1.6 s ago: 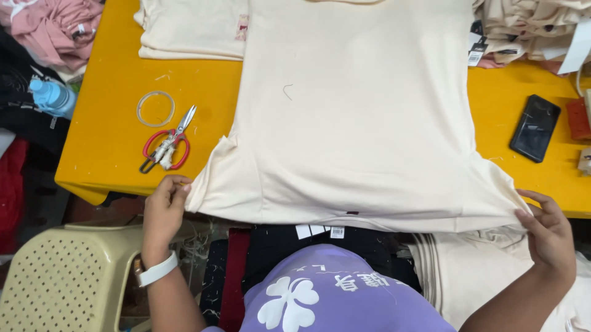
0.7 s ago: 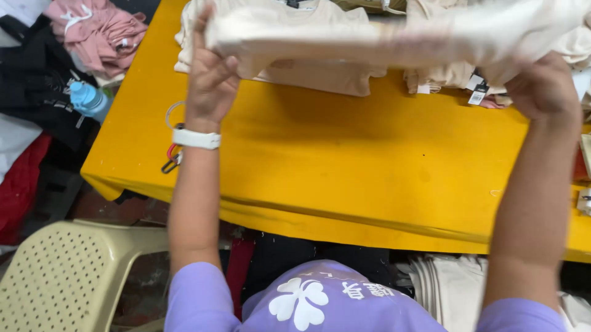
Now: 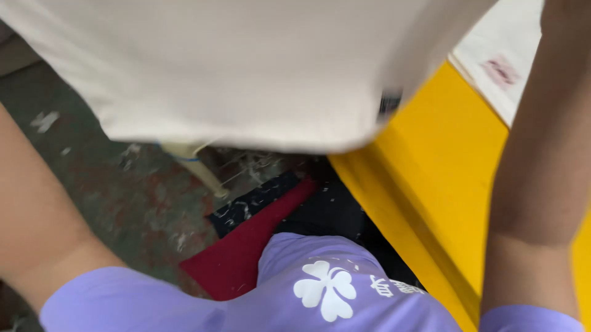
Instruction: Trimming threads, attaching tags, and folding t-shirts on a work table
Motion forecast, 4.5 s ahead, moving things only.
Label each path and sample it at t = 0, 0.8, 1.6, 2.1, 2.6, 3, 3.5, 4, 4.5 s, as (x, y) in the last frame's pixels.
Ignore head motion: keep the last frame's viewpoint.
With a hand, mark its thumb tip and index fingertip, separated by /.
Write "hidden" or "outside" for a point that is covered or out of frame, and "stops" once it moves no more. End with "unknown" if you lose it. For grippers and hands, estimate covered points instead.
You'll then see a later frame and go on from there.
cream FUBU t-shirt: (254, 65) (163, 76) (226, 88) stops
cream FUBU t-shirt: outside outside outside outside outside outside outside outside (485, 283)
left hand: (88, 90)/(95, 89) outside (371, 231)/(371, 228) (370, 261)/(370, 255) (361, 262)/(365, 258) outside (418, 321)/(422, 318) (466, 314)/(472, 316) (431, 211)/(450, 213)

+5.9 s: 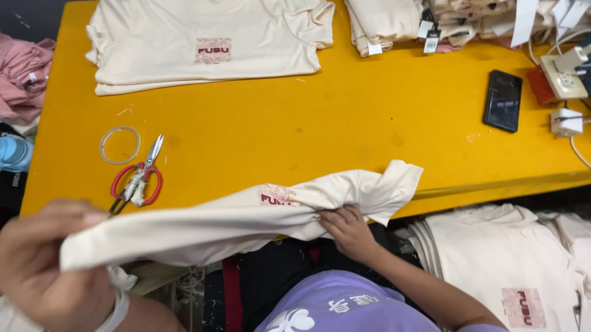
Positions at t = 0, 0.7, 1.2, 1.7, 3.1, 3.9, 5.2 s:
cream FUBU t-shirt: (268, 217) (292, 52) (305, 166) (314, 167) (308, 164) (312, 164) (309, 187)
left hand: (91, 238)/(82, 221) (99, 88)/(77, 86) (181, 165)/(184, 165) (231, 87)/(235, 89) (230, 116)/(229, 98) (241, 113)/(244, 106) (159, 187)/(143, 167)

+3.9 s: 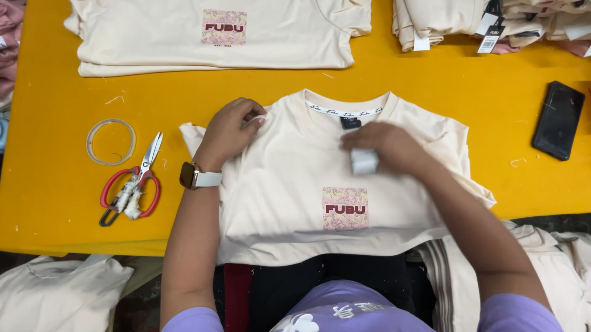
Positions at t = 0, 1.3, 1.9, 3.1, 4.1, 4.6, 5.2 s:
cream FUBU t-shirt: (337, 184) (328, 203) (332, 202) (334, 207) (334, 208) (338, 200) (332, 203)
red-handled scissors: (137, 181) (143, 183) (135, 173) (344, 176) (353, 176) (167, 120) (159, 121)
black thread snips: (115, 209) (115, 209) (115, 209) (115, 209) (115, 209) (115, 209) (160, 147)
left hand: (261, 121)/(264, 113) (162, 206)/(143, 185) (136, 194)/(125, 176) (332, 193)/(340, 168) (341, 187)/(342, 180) (165, 142)/(159, 132) (173, 170)/(161, 157)
right hand: (368, 150)/(345, 140) (455, 198)/(465, 184) (406, 189)/(403, 180) (387, 169)/(390, 167) (400, 162)/(400, 162) (390, 183)/(394, 171) (395, 179)/(396, 172)

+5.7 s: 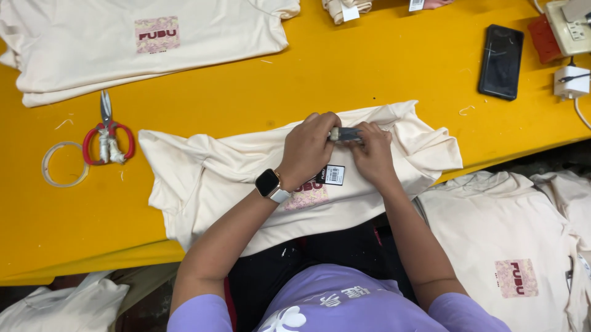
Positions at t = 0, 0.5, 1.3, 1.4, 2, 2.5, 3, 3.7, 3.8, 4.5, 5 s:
black thread snips: (342, 134) (351, 138) (323, 127) (323, 126) (327, 126) (316, 121) (317, 122) (317, 121) (315, 121) (332, 129) (334, 130)
left hand: (330, 140)/(338, 129) (334, 129)/(344, 128) (319, 133)/(316, 122) (318, 133)/(315, 123) (316, 131)/(322, 120) (320, 125)/(312, 124) (322, 125)/(314, 124) (321, 124)/(314, 119) (319, 125)/(313, 119) (329, 134)/(327, 122) (329, 131)/(327, 125)
right hand: (350, 142)/(347, 140) (352, 145)/(348, 140) (342, 139)/(347, 131) (345, 131)/(347, 127) (341, 129)/(336, 124) (341, 123)/(340, 123) (344, 124)/(345, 126) (340, 127)/(342, 129) (341, 125)/(344, 128) stops

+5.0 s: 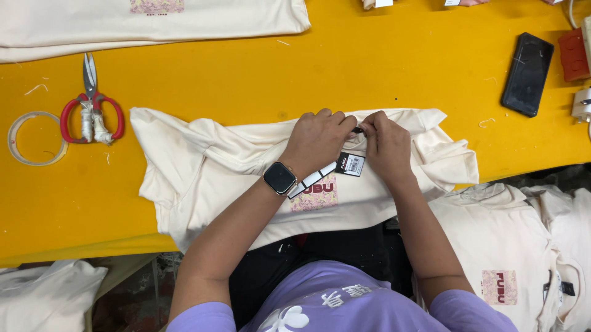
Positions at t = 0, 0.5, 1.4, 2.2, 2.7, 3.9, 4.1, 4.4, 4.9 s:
black thread snips: (356, 130) (358, 121) (358, 129) (347, 118) (347, 122) (361, 126) (353, 122) (352, 121) (354, 127)
left hand: (351, 131)/(348, 124) (356, 128)/(355, 120) (346, 131)/(347, 126) (346, 120)/(342, 120) (345, 126)/(343, 119) (355, 130)/(353, 124) (351, 123)/(348, 118) (350, 123)/(348, 117) (351, 132)/(349, 122)

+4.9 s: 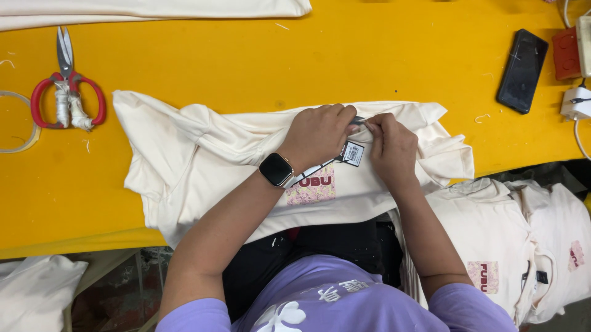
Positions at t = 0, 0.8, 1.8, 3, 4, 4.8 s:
black thread snips: (356, 120) (364, 124) (348, 113) (352, 121) (354, 127) (357, 132)
left hand: (353, 125)/(350, 114) (355, 127)/(354, 121) (349, 130)/(348, 113) (357, 125)/(361, 120) (352, 128)/(359, 125) (353, 130)/(362, 128)
right hand: (371, 122)/(374, 126) (373, 118)/(375, 124) (355, 134)/(365, 131) (359, 139)/(367, 136) (355, 142)/(364, 140) (353, 143)/(365, 140)

